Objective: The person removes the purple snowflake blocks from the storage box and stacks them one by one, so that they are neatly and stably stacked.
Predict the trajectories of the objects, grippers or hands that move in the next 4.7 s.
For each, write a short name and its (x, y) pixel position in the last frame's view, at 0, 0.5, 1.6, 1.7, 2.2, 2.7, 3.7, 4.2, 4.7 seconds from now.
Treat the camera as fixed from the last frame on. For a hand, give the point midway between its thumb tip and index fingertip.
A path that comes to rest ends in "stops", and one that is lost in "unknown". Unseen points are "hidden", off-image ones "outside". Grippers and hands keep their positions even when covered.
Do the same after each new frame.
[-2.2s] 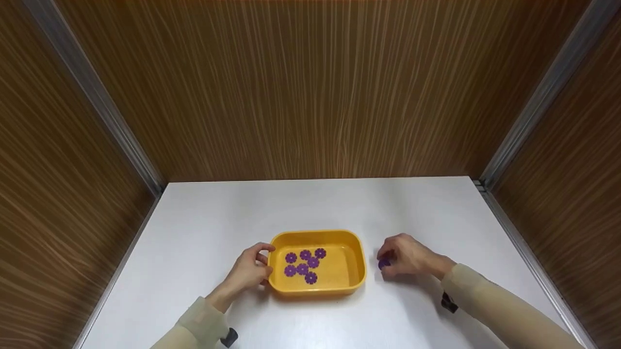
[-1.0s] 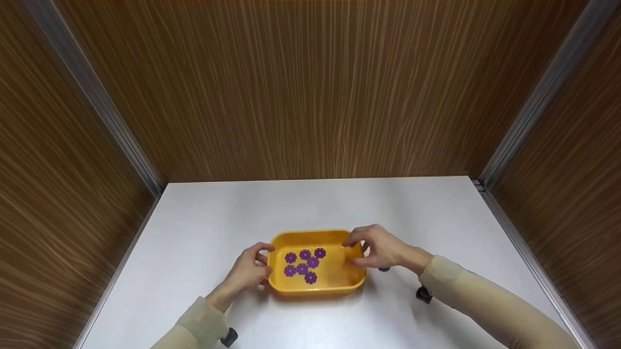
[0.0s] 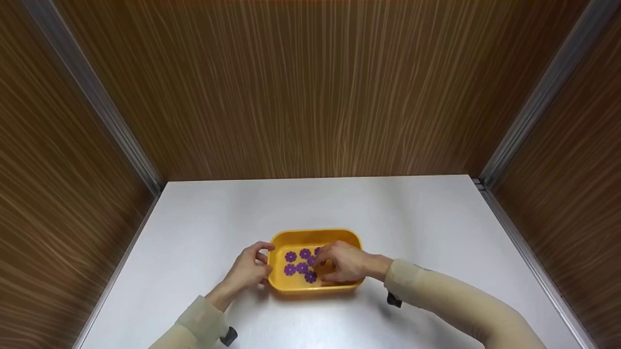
purple snowflake block: (310, 276) (310, 276) (312, 278) (313, 278) (315, 277) (323, 265) (350, 256) (361, 252) (372, 253)
right hand: (322, 272) (316, 275) (313, 277) (313, 277) (317, 277) (326, 264) (354, 256) (361, 253) (376, 253)

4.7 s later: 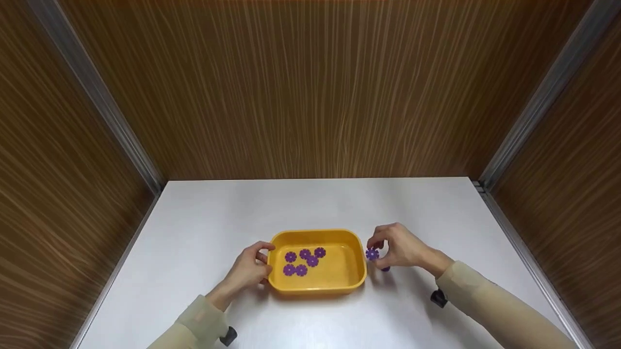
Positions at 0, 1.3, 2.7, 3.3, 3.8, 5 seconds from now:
purple snowflake block: (372, 254) (385, 262) (384, 263) (383, 266) (383, 266) hidden
right hand: (376, 254) (390, 264) (387, 262) (377, 251) (360, 250) (328, 253)

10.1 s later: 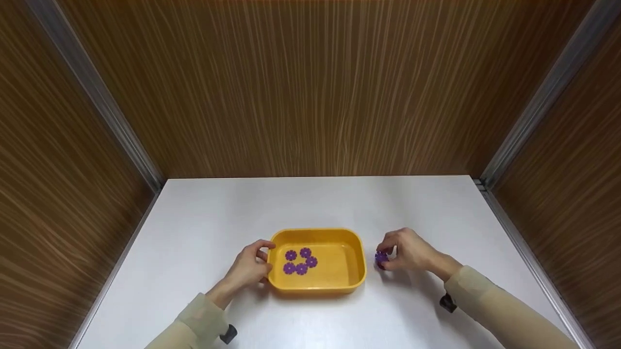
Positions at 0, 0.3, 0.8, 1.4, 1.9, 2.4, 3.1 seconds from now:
right hand: (385, 257) (390, 261) (389, 261) (388, 263) (388, 261) (374, 249) (347, 251)

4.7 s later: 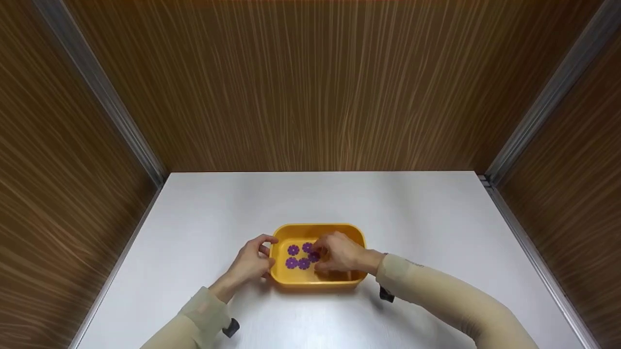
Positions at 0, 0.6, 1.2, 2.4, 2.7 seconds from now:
purple snowflake block: (313, 257) (316, 263) (318, 265) (334, 255) (340, 253)
right hand: (318, 258) (318, 261) (320, 266) (337, 255) (342, 254)

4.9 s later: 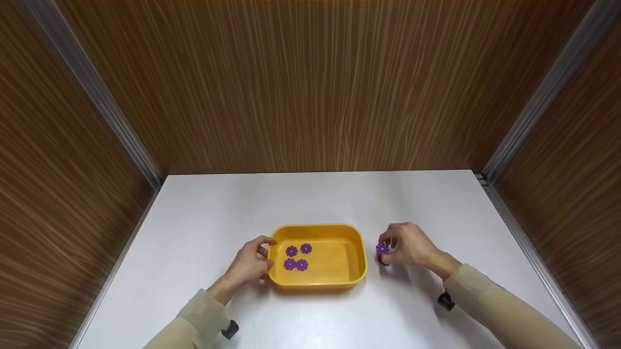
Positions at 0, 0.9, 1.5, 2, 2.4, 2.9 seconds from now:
right hand: (385, 250) (390, 258) (390, 257) (389, 256) (386, 246) (369, 240)

